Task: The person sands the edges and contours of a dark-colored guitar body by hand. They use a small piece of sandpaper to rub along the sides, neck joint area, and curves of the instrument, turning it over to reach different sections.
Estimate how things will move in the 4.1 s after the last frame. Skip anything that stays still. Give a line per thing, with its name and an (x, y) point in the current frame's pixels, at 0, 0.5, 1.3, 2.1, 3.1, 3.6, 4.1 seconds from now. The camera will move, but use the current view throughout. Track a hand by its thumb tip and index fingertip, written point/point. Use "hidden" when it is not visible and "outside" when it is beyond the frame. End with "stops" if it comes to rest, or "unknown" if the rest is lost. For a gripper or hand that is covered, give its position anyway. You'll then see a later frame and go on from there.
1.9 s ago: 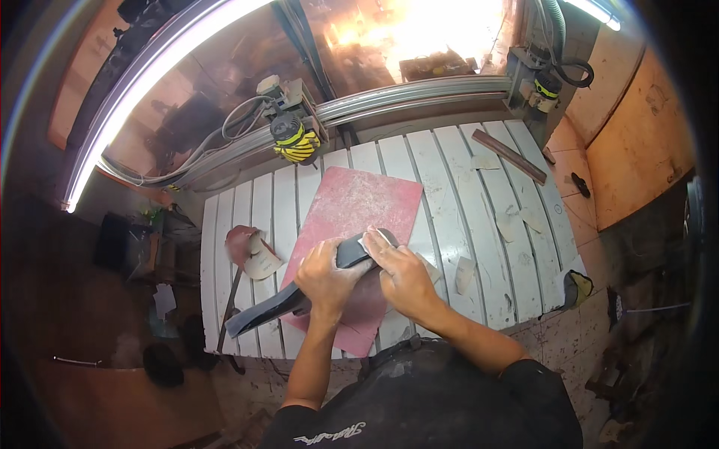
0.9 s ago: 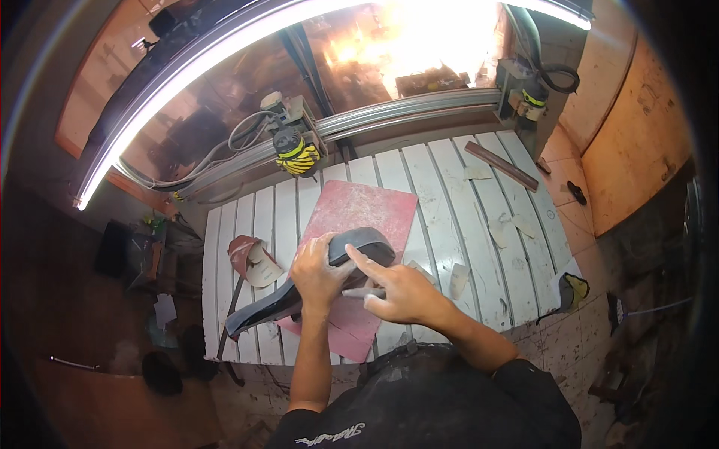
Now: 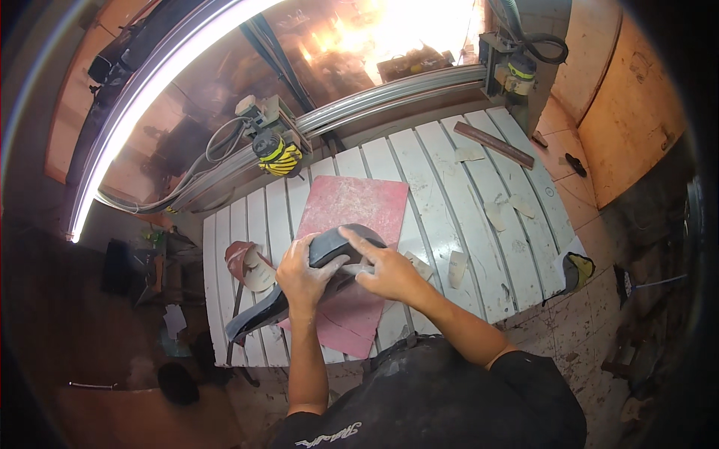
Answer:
dark glossy guitar body: (309, 281) (316, 275) (321, 258) (287, 282) (279, 276) (262, 297) (262, 309)
small folded piece of sandpaper: (355, 269) (385, 281) (397, 243) (367, 257) (353, 254) hidden hidden
left hand: (343, 257)/(317, 237) (342, 253)/(310, 234) (263, 300)/(245, 277) (300, 310)/(258, 295) (243, 315)/(204, 308) (280, 310)/(226, 294) (290, 317)/(250, 295)
right hand: (357, 275)/(342, 229) (385, 272)/(382, 247) (390, 243)/(386, 225) (362, 260)/(356, 227) (356, 256)/(352, 226) (327, 287)/(320, 251) (322, 296)/(312, 261)

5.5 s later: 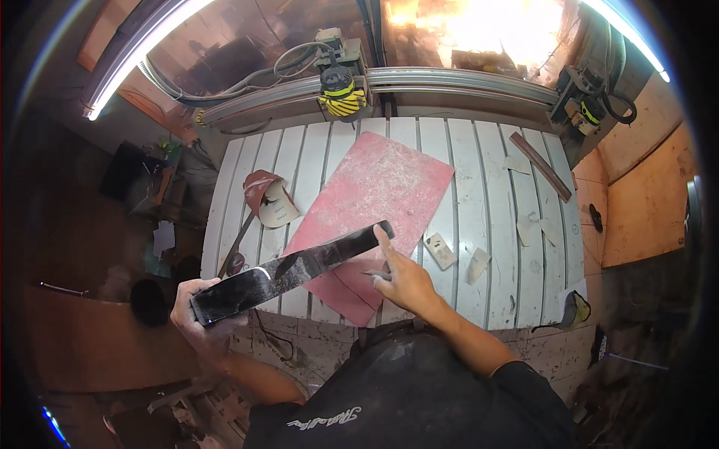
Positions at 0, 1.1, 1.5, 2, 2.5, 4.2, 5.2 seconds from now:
dark glossy guitar body: (294, 273) (306, 251) (346, 220) (347, 231) (351, 225) (359, 231) (360, 231)
small folded piece of sandpaper: (380, 275) (394, 224) (423, 196) (402, 164) (374, 201) (386, 202) (417, 160)
left hand: (252, 322)/(211, 287) (259, 296)/(228, 286) (319, 269)/(292, 270) (323, 282)/(294, 275) (340, 269)/(319, 237) (352, 276)/(332, 245) (352, 276)/(332, 245)
right hand: (378, 283)/(378, 228) (405, 213)/(389, 218) (427, 203)/(421, 190) (420, 184)/(403, 161) (392, 218)/(368, 206) (416, 200)/(392, 190) (426, 188)/(403, 172)

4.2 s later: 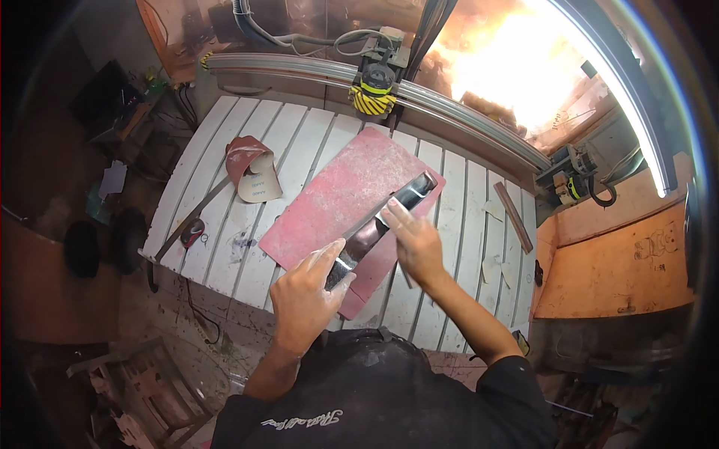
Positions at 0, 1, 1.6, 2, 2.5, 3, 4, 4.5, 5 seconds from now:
small folded piece of sandpaper: (390, 211) (431, 181) (415, 193) (435, 176) (410, 183) (410, 183) (425, 172) (434, 183) (422, 182)
left hand: (352, 278)/(342, 241) (351, 277)/(342, 241) (347, 274)/(337, 238) (348, 278)/(339, 242) (343, 276)/(332, 239) (340, 276)/(330, 240) (338, 272)/(327, 236) stops
right hand: (417, 218)/(401, 201) (429, 209)/(416, 188) (418, 217)/(402, 200) (443, 196)/(436, 171) (420, 199)/(410, 175) (421, 204)/(408, 179) (429, 198)/(416, 170) (436, 201)/(435, 176) (422, 206)/(414, 183)

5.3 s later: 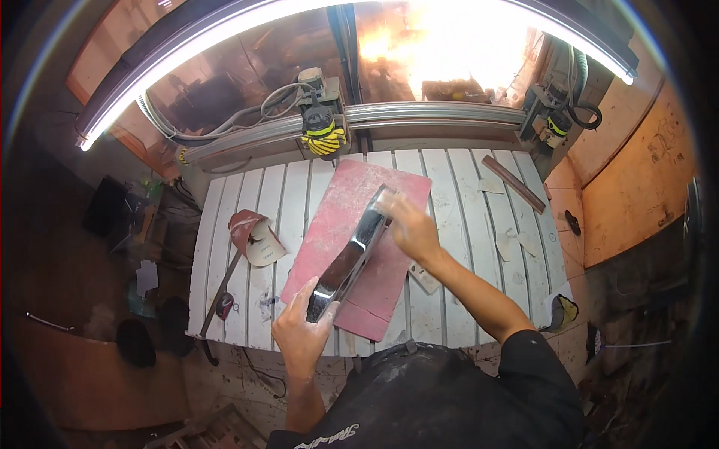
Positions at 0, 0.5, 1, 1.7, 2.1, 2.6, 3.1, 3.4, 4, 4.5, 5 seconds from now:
small folded piece of sandpaper: (383, 200) (393, 194) (397, 191) (389, 206) (393, 196) (394, 194) (394, 200) (399, 195) (394, 199) (390, 203) (375, 222)
right hand: (400, 218)/(382, 207) (402, 213)/(384, 197) (408, 209)/(389, 193) (406, 213)/(386, 199) (407, 214)/(388, 200) (407, 212)/(389, 200) (402, 213)/(385, 203) (403, 208)/(388, 194) (403, 215)/(390, 199) (396, 220)/(380, 209) (391, 227)/(373, 219)

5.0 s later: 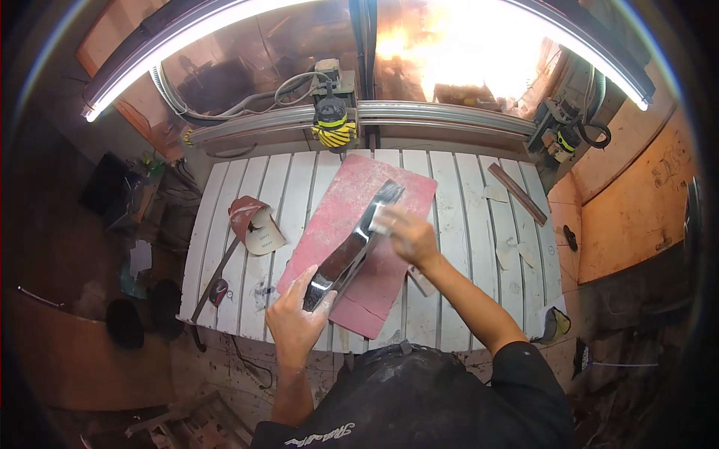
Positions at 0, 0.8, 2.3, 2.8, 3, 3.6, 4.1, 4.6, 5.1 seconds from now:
small folded piece of sandpaper: (381, 219) (383, 216) (388, 189) (394, 183) (397, 186) (398, 186) (423, 184) (413, 208) (411, 200)
left hand: (332, 294)/(313, 266) (331, 293)/(311, 266) (330, 300)/(313, 273) (330, 298)/(314, 269) (335, 300)/(318, 271) (335, 301)/(316, 273) (341, 303)/(322, 276) (349, 301)/(332, 274) (334, 294)/(313, 270)
right hand: (396, 225)/(380, 215) (396, 222)/(380, 212) (403, 213)/(388, 190) (406, 203)/(390, 183) (409, 204)/(394, 184) (407, 206)/(390, 187) (410, 189)/(419, 180) (402, 187)/(411, 183) (417, 206)/(410, 183)

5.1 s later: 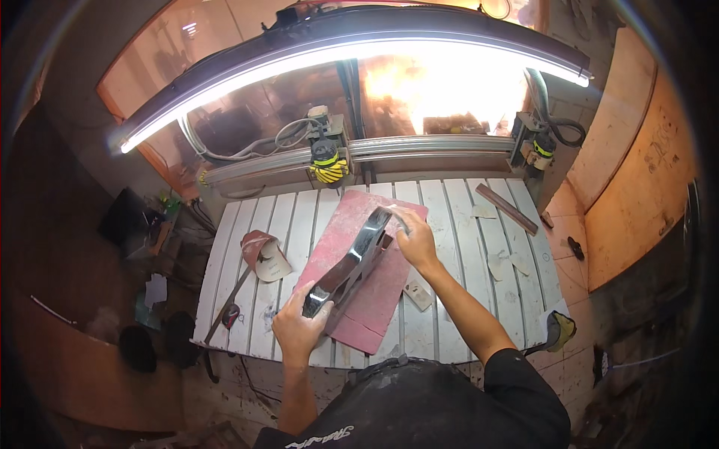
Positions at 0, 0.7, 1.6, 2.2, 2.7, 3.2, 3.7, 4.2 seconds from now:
dark glossy guitar body: (351, 267) (347, 267) (340, 263) (338, 265) (337, 263) (335, 267) (338, 256) (339, 257)
small folded piece of sandpaper: (399, 222) (336, 284) (385, 226) (396, 210) (383, 223) (382, 216) (393, 205) (345, 262)
left hand: (331, 304)/(312, 284) (335, 305)/(316, 292) (338, 309)/(324, 279) (337, 311)/(326, 282) (331, 307)/(320, 279) (330, 307)/(318, 280) (326, 301)/(314, 274) (325, 302)/(304, 271)
right hand: (404, 227)/(397, 207) (362, 297)/(335, 283) (398, 239)/(380, 224) (409, 228)/(387, 211) (399, 229)/(381, 215) (401, 228)/(381, 213) (401, 212)/(385, 199) (363, 283)/(336, 262)

